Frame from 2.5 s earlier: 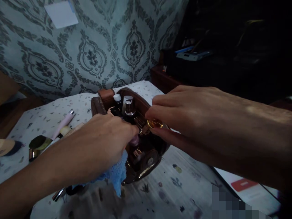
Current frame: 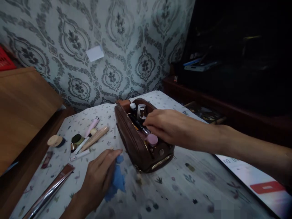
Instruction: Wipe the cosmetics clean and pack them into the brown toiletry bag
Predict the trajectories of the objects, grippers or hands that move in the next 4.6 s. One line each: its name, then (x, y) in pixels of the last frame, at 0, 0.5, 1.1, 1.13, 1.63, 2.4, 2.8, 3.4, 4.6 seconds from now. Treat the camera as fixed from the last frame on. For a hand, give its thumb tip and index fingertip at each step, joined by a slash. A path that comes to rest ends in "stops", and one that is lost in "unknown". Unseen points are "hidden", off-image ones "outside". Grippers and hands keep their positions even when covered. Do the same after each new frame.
blue cleaning cloth: (116, 179) (114, 188) (109, 183) (106, 184) (85, 164) (97, 157) (92, 151) hidden (88, 166)
pale pink tube with silver cap: (92, 127) (92, 127) (92, 127) (92, 127) (92, 127) (92, 127) (92, 127) hidden (106, 163)
left hand: (113, 161)/(123, 152) (115, 162)/(120, 157) (108, 159)/(114, 157) (107, 159)/(112, 156) (80, 147)/(84, 145) (95, 153)/(98, 152) (85, 141)/(89, 135) unknown
right hand: (146, 127)/(152, 134) (140, 120)/(139, 126) (101, 170)/(110, 177) (100, 171)/(107, 178) (99, 159)/(100, 157) (96, 162)/(102, 158) (98, 161)/(102, 158) (100, 160)/(103, 158) (100, 155)/(102, 150)

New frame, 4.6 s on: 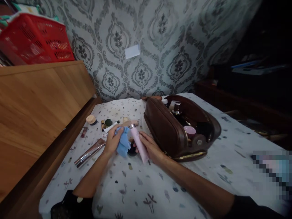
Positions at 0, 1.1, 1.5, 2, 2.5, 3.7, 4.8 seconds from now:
blue cleaning cloth: (123, 142) (120, 152) (118, 148) (116, 150) (118, 149) hidden (120, 144)
pale pink tube with silver cap: (139, 144) (139, 152) (131, 147) (133, 150) (131, 146) (131, 143) (133, 145)
left hand: (125, 127)/(126, 129) (128, 137)/(130, 137) (122, 130)/(121, 135) (120, 130)/(123, 132) (121, 130)/(121, 136) unknown
right hand: (137, 134)/(134, 134) (132, 143)/(133, 153) (130, 150)/(128, 146) (132, 145)/(128, 151) (131, 156)/(130, 142) (130, 148)/(132, 141) (130, 147)/(130, 143)

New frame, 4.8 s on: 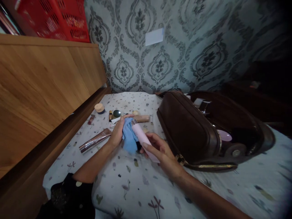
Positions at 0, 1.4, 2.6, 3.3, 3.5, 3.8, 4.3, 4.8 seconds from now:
blue cleaning cloth: (130, 136) (129, 139) (131, 140) (133, 154) (126, 161) (123, 155) (142, 156) (141, 165)
pale pink tube with silver cap: (145, 141) (144, 147) (137, 133) (146, 150) (147, 155) (146, 158) (153, 158) (155, 156)
left hand: (125, 115)/(134, 117) (132, 120)/(137, 124) (136, 125)/(139, 133) (143, 151)/(145, 149) (133, 154)/(138, 148) (127, 148)/(129, 136) (151, 164)/(150, 152) (152, 164)/(148, 156)
right hand: (142, 142)/(141, 138) (143, 142)/(138, 145) (144, 140)/(138, 145) (152, 150)/(150, 147) (159, 157)/(156, 150) (159, 159)/(155, 150) (159, 161)/(156, 149) (154, 166)/(150, 158)

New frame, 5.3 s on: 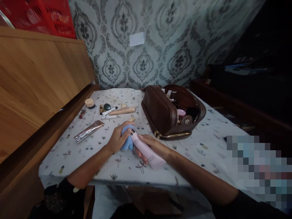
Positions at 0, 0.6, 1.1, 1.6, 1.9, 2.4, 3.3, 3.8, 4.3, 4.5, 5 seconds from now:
blue cleaning cloth: (127, 137) (118, 132) (118, 131) (130, 137) (136, 140) (165, 119) (178, 120) stops
pale pink tube with silver cap: (147, 150) (134, 137) (134, 138) (135, 128) (143, 120) (183, 100) (206, 85) hidden hidden hidden (170, 90)
brown leather toiletry bag: (172, 112) (172, 112) (172, 112) (172, 112) (172, 112) (172, 112) (175, 112) (176, 111) (177, 110) stops
left hand: (131, 128)/(134, 127) (121, 121)/(121, 128) (120, 119)/(120, 127) (128, 122)/(130, 129) (140, 126)/(140, 128) (167, 100)/(163, 106) (171, 116)/(180, 109) stops
right hand: (138, 135)/(136, 146) (138, 137)/(135, 141) (138, 135)/(134, 142) (140, 134)/(135, 137) (143, 133)/(142, 136) (181, 120)/(174, 118) (198, 89)/(199, 95) (168, 89)/(164, 89) (163, 92)/(157, 90) (165, 92)/(158, 90) (168, 82)/(166, 86)

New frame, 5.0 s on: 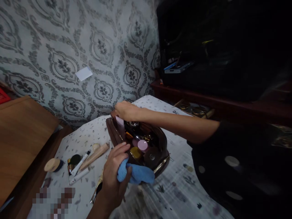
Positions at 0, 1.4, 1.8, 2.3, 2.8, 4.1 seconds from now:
blue cleaning cloth: (136, 173) (135, 174) (135, 176) (131, 177) (101, 193) (85, 208)
black tube with silver cap: hidden hidden (124, 133) (122, 131) (85, 184) (69, 208)
left hand: (129, 165)/(130, 156) (129, 166)/(129, 159) (129, 166)/(129, 159) (126, 165)/(128, 159) (92, 167)/(103, 156) (79, 187)/(96, 186)
right hand: (117, 115)/(119, 116) (136, 139)/(131, 138) (131, 133)/(130, 136) (138, 136)/(134, 133) (106, 201)/(113, 181) outside/(106, 201)

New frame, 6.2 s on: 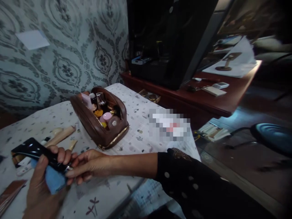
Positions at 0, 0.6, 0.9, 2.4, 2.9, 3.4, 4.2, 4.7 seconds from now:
blue cleaning cloth: hidden (60, 174) (68, 166) (91, 135) (91, 136) (90, 138) (91, 140) (91, 136)
black tube with silver cap: (43, 155) (45, 151) (53, 141) (158, 119) (145, 102) (129, 82) (86, 85) (83, 98)
brown leather toiletry bag: (100, 117) (100, 117) (100, 117) (105, 114) stops
right hand: (60, 180)/(72, 174) (66, 167)/(72, 165) (70, 164)/(79, 163) (154, 102)/(150, 107) unknown

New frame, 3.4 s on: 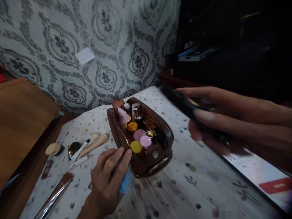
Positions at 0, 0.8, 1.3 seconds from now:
black tube with silver cap: (192, 111) (121, 99) (117, 111)
right hand: (179, 109)/(167, 96) (123, 97)/(120, 97) (118, 108)/(115, 108)

